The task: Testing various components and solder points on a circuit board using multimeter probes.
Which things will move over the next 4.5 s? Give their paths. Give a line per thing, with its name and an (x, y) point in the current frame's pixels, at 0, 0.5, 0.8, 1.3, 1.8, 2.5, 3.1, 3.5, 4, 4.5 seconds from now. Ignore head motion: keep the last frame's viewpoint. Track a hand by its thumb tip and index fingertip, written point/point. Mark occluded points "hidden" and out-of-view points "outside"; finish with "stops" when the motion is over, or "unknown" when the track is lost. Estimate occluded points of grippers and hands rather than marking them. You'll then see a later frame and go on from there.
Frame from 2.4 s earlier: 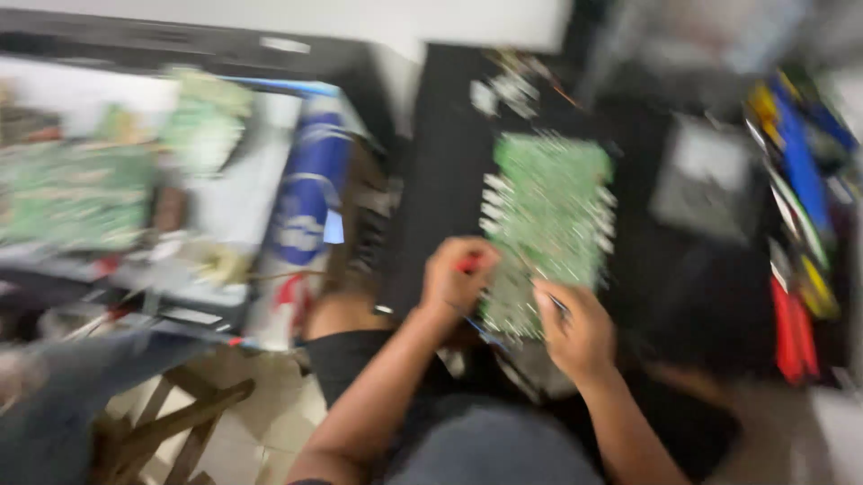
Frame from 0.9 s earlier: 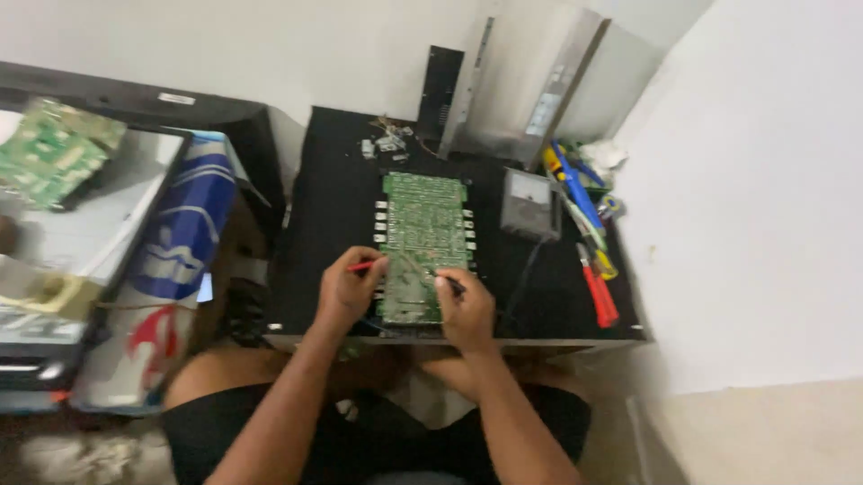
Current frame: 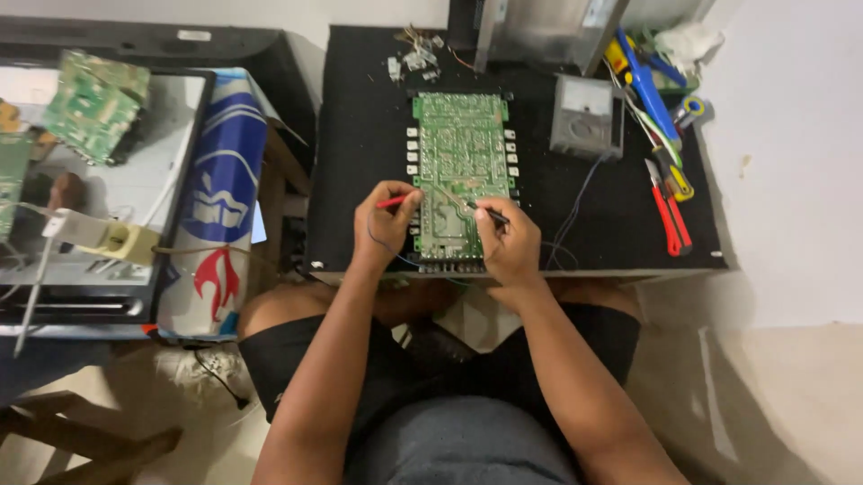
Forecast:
black multimeter probe: (492, 213) (491, 214) (487, 214) (480, 208) (483, 210) (474, 210) (475, 209) (474, 207) (513, 218) (495, 217)
right hand: (477, 211)/(475, 207) (475, 211)/(472, 208) (471, 211)/(468, 207) (467, 206)/(462, 201) (470, 208)/(468, 205) (461, 207)/(457, 202) (463, 205)/(457, 201) (462, 203)/(456, 200) (487, 210)/(492, 209) (476, 211)/(474, 209)

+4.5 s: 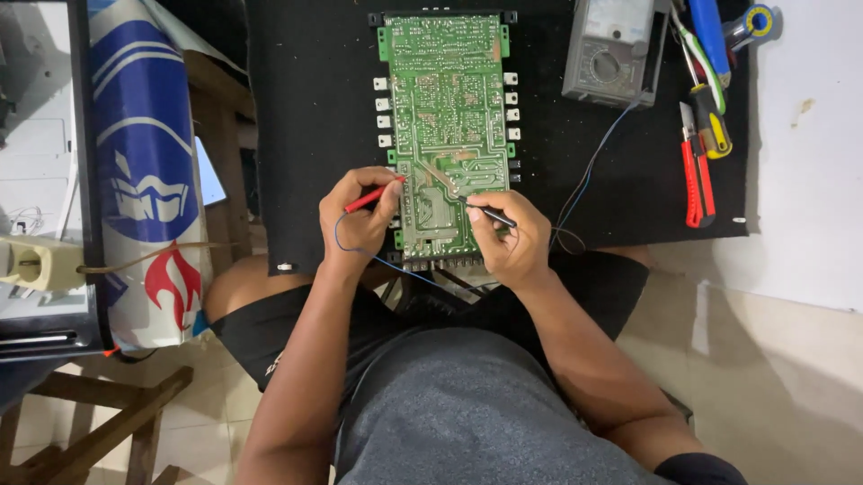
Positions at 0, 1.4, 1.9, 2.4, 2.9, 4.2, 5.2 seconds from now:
black multimeter probe: (492, 213) (516, 217) stops
right hand: (469, 206)/(467, 203) (495, 207)/(486, 207) stops

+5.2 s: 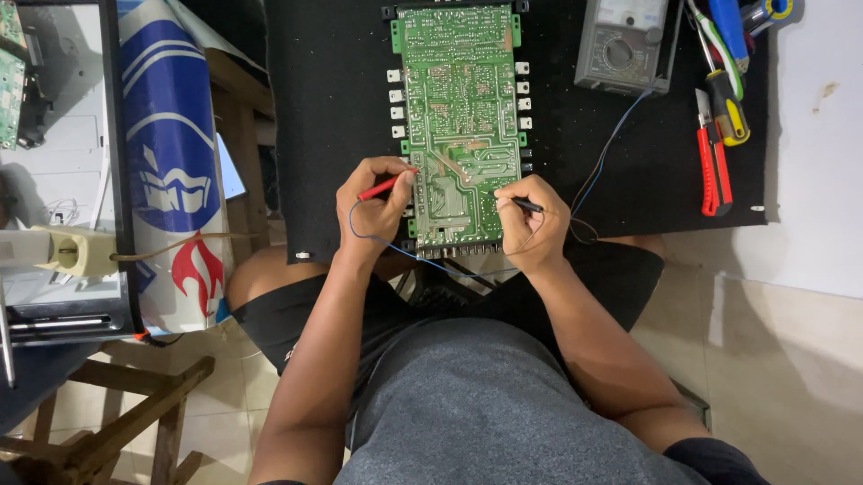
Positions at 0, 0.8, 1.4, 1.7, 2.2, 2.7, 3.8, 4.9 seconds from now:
red multimeter probe: (382, 187) (380, 189) (376, 183) (371, 186) (371, 185) (365, 186) (365, 170) (364, 178)
black multimeter probe: (525, 203) (525, 204) (525, 203) (524, 203) (525, 202) (524, 203) (534, 185) (523, 195)
left hand: (413, 173)/(405, 171) (412, 176)/(405, 176) (407, 170)/(399, 168) (398, 166)/(390, 169) (399, 166)/(389, 169) (394, 170)/(390, 169) (393, 166)/(391, 161) (388, 175)/(380, 168)

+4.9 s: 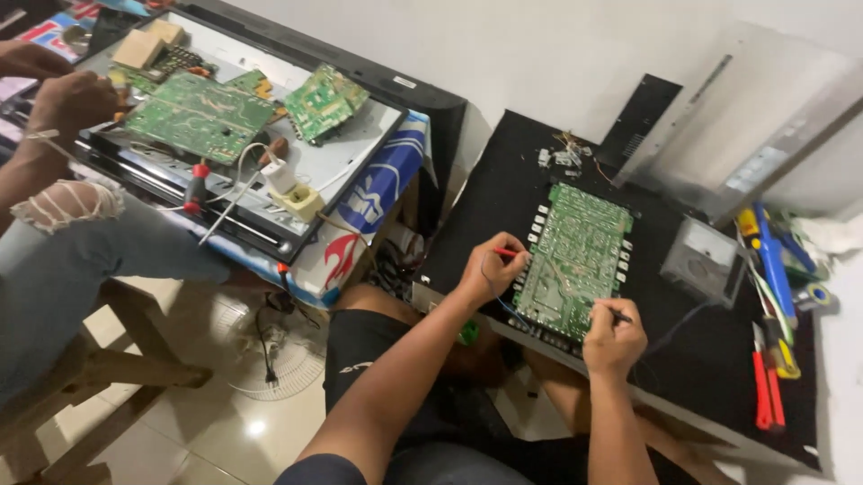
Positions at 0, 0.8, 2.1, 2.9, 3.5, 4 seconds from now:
red multimeter probe: (507, 252) (503, 252) (521, 259) (530, 252) stops
left hand: (526, 256)/(521, 251) (520, 254)/(522, 251) (546, 264)/(544, 258) (550, 256)/(552, 249) stops
right hand: (598, 309)/(596, 307) (601, 304)/(600, 304) (600, 298)/(600, 296) (617, 298)/(612, 294) stops

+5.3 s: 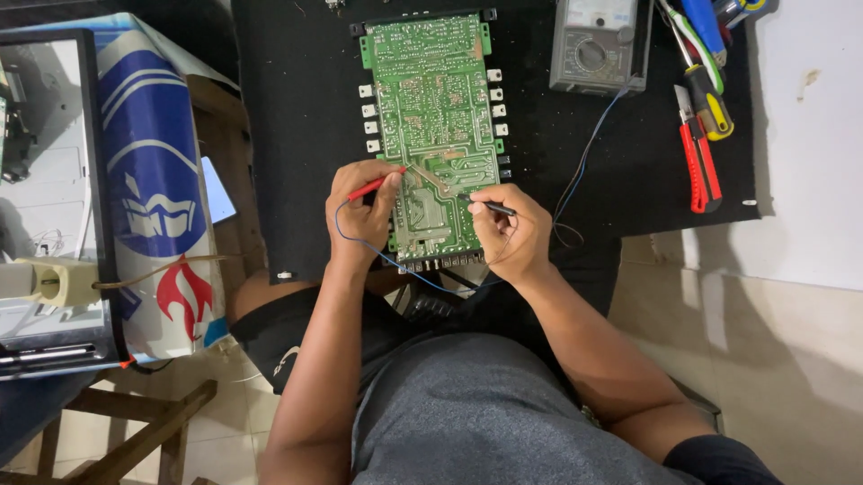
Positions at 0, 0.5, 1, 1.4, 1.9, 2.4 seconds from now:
black multimeter probe: (492, 206) (488, 203) (497, 204) (561, 198) (550, 197) (548, 195)
right hand: (476, 201)/(473, 202) (472, 199)/(468, 198) (485, 198)/(477, 195) (542, 190)/(539, 188) (529, 189)/(524, 186) (524, 184)/(521, 184)

